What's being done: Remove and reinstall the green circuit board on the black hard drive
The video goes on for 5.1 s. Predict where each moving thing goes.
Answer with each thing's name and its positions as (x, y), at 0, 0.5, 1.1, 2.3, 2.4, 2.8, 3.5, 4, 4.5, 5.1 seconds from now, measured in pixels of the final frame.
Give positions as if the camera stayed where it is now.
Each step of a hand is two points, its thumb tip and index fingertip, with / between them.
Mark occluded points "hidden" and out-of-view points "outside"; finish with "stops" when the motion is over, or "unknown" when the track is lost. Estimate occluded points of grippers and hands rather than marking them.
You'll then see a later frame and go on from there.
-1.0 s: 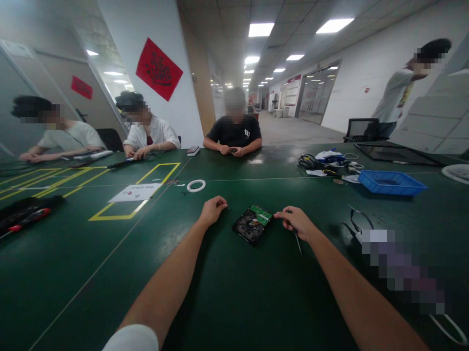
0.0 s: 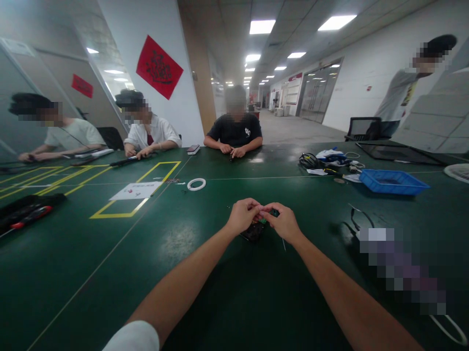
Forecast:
black hard drive with green circuit board: (254, 227) (255, 219) (253, 222) (255, 219) (256, 219) (255, 218) (256, 215) (256, 213) stops
screwdriver with dark green handle: (281, 231) (289, 230) (281, 224) (283, 212) (281, 205) (278, 192) (278, 193) (279, 192) (278, 190) (274, 192)
left hand: (263, 206)/(263, 209) (263, 219)/(257, 208) (265, 229)/(259, 212) (264, 229)/(260, 212) (264, 229)/(260, 212) (264, 229)/(259, 212) (262, 224)/(259, 208) (263, 223)/(260, 207) (260, 227)/(261, 210) (258, 225)/(259, 207)
right hand: (261, 212)/(262, 212) (273, 211)/(275, 212) (263, 209)/(265, 211) (269, 198)/(272, 198) (274, 190)/(275, 188) (272, 186)/(275, 176) (274, 191)/(280, 178) (275, 193)/(283, 179) (276, 193)/(283, 179) (271, 193)/(282, 179)

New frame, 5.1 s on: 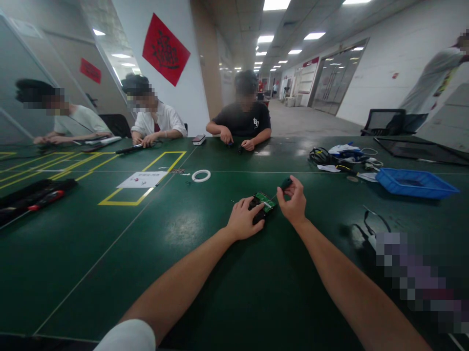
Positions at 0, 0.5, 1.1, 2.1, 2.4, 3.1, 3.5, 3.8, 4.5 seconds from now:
right hand: (278, 189)/(292, 176) (276, 190)/(287, 176) (277, 190)/(286, 177) (275, 191)/(282, 177) (275, 191)/(283, 177) (276, 191)/(286, 176) (276, 191)/(283, 176) stops

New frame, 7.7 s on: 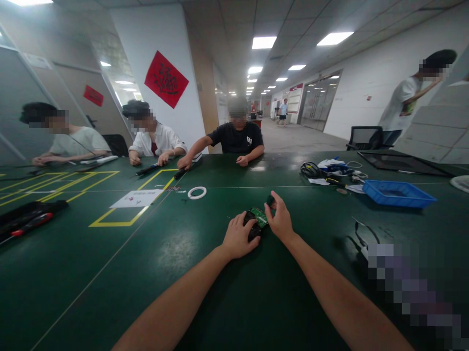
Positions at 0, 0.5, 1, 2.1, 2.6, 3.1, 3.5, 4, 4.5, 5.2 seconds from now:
screwdriver with dark green handle: (269, 204) (272, 203) (271, 205) (270, 204) (274, 205) (271, 206) (270, 205) (272, 202) (272, 203) (286, 203)
left hand: (258, 239)/(258, 221) (258, 239)/(258, 221) (258, 239)/(257, 221) (258, 239)/(258, 221) (258, 238)/(257, 221) (258, 237)/(257, 221) (258, 237)/(258, 220) (259, 237)/(257, 220) (259, 237)/(258, 220) (254, 226)/(249, 213)
right hand: (267, 206)/(273, 192) (270, 205)/(277, 190) (268, 205)/(276, 192) (268, 206)/(276, 191) (271, 206)/(277, 191) (268, 206)/(274, 191) (269, 205)/(274, 191) (270, 205)/(277, 190) (269, 204)/(279, 190) (282, 202)/(287, 189)

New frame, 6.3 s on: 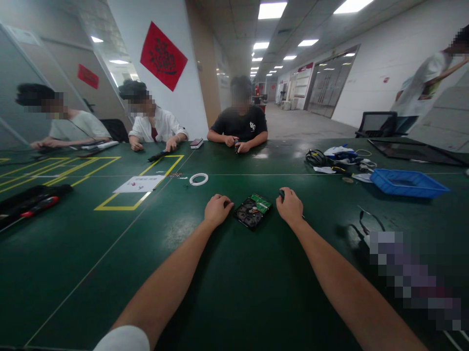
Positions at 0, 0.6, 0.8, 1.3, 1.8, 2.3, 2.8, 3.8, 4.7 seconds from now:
screwdriver with dark green handle: (286, 199) (286, 201) (286, 200) (283, 200) (262, 210) (261, 209) (262, 207) (268, 203) (282, 206)
left hand: (232, 204)/(230, 203) (228, 202)/(229, 203) (227, 201)/(228, 202) (230, 198)/(230, 196) (249, 199)/(247, 197) (250, 199)/(247, 198) (250, 199)/(248, 198) (248, 200)/(246, 196) (227, 202)/(229, 200)
right hand: (281, 195)/(281, 189) (280, 197)/(280, 193) (280, 196)/(281, 194) (273, 194)/(274, 195) (252, 204)/(247, 201) (252, 204)/(249, 203) (252, 203)/(250, 203) (258, 202)/(257, 202) (271, 204)/(271, 205)

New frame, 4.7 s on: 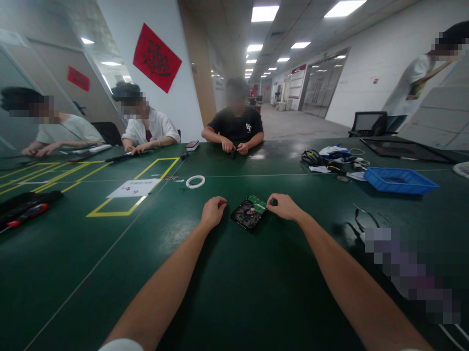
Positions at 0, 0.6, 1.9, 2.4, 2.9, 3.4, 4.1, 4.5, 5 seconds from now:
screwdriver with dark green handle: (279, 206) (281, 204) (284, 205) (286, 214) (287, 214) (286, 215) (283, 214) (279, 215) (284, 200)
left hand: (224, 204)/(226, 202) (223, 204)/(227, 202) (221, 204)/(226, 202) (211, 200)/(214, 196) (217, 203)/(218, 205) (218, 203)/(219, 204) (230, 200)/(231, 202) (247, 213)/(242, 202) (237, 212)/(237, 206)
right hand: (268, 205)/(268, 205) (268, 201)/(269, 203) (270, 200)/(271, 201) (268, 203)/(268, 203) (268, 203)/(270, 204) (267, 203)/(269, 204) (265, 201)/(267, 204) (263, 201)/(265, 204) (281, 186)/(282, 183)

